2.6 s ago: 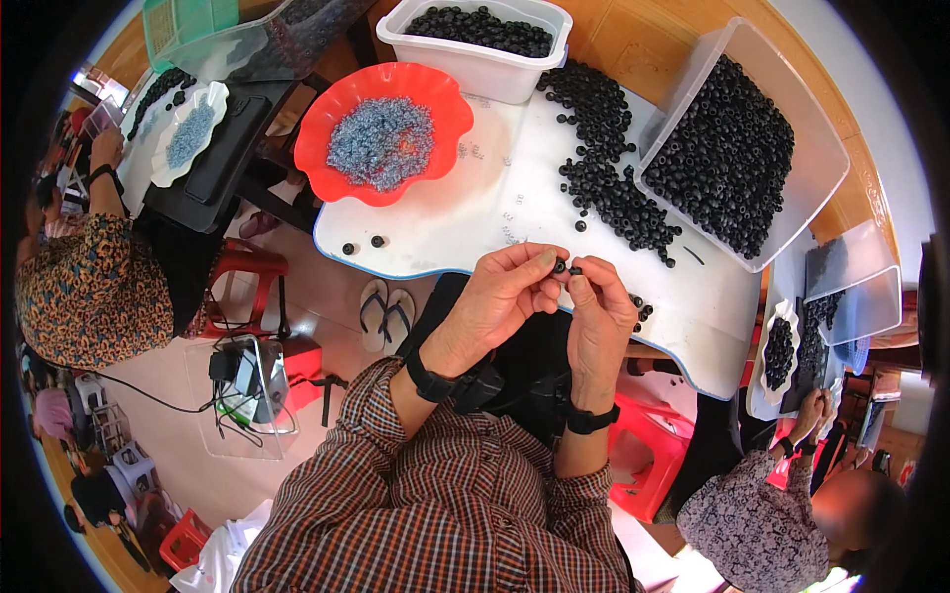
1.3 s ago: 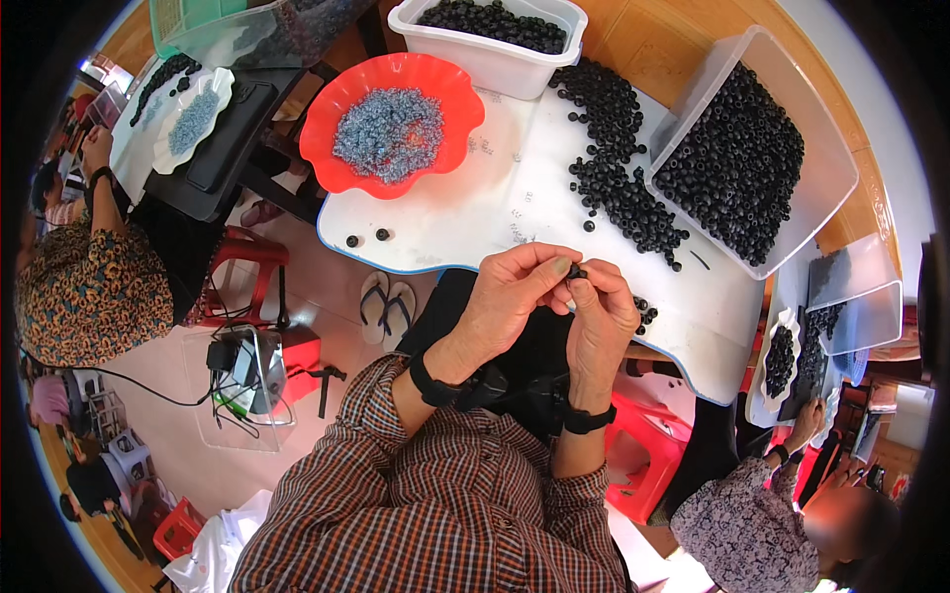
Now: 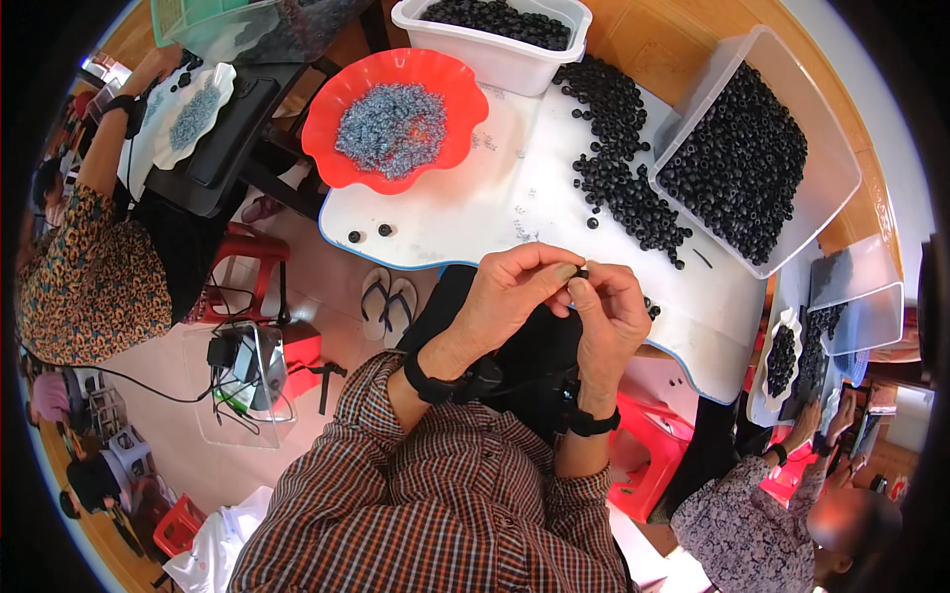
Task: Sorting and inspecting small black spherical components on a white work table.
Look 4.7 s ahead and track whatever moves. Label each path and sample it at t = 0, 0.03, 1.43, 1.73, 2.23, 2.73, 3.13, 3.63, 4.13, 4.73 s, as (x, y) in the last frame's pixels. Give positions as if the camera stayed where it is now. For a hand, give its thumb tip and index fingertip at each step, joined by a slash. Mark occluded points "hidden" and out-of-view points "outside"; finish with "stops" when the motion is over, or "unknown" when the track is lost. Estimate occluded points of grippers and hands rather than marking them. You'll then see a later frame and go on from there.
round black plastic cap: (577, 271) (577, 271) (568, 271) (562, 268) (552, 264) (552, 263) (557, 277) (558, 300) (550, 308) hidden
left hand: (563, 268)/(579, 263) (563, 268)/(579, 263) (557, 270)/(572, 260) (558, 273)/(565, 261) (559, 273)/(562, 257) (536, 256)/(559, 249) (543, 269)/(569, 266) (540, 298)/(567, 292) (521, 300)/(556, 296) (532, 279)/(556, 285)
right hand: (573, 283)/(586, 273) (575, 283)/(587, 272) (574, 281)/(584, 275) (562, 282)/(572, 279) (565, 281)/(569, 274) (569, 287)/(572, 276) (559, 293)/(571, 263) (519, 300)/(551, 268) (515, 319)/(550, 280) (551, 299)/(541, 267)

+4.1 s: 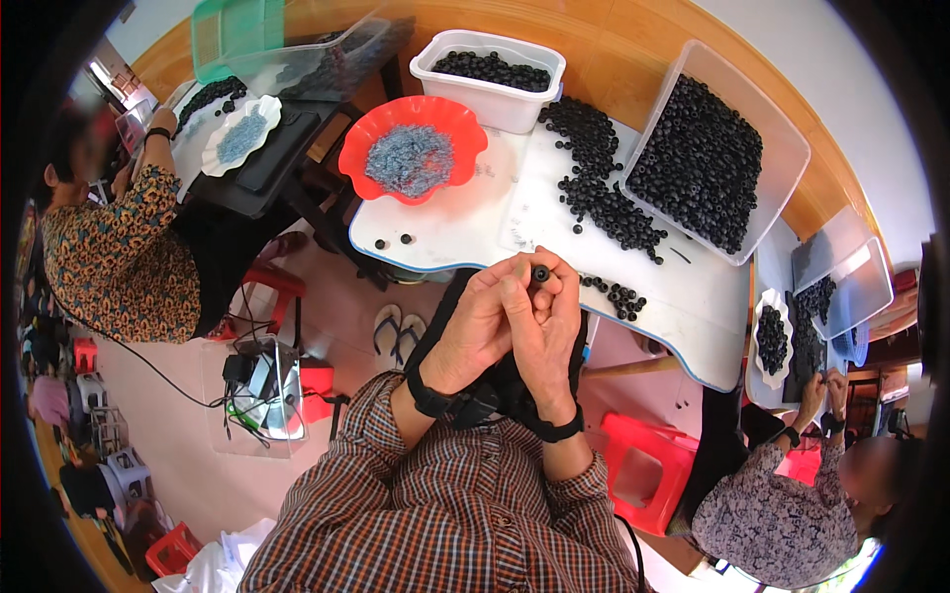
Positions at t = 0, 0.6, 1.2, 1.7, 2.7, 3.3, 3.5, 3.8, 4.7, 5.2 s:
tiny metal spring: hidden hidden hidden hidden hidden hidden (536, 275) (550, 271) (590, 261) (585, 255)
left hand: (517, 268)/(544, 266) (525, 260)/(545, 266) (522, 74)/(529, 91) (516, 180)/(519, 191) (501, 243)/(503, 241) (523, 261)/(532, 257) (534, 260)/(542, 259) (543, 258)/(550, 259) (578, 242)/(572, 228) (558, 245)/(569, 235)
right hand: (513, 282)/(539, 258) (543, 279)/(534, 258) (522, 293)/(531, 276) (529, 296)/(533, 282) (525, 249)/(532, 249) (536, 265)/(532, 269) (549, 265)/(537, 271) (560, 263)/(546, 269) (597, 264)/(589, 270) (593, 262)/(585, 264)

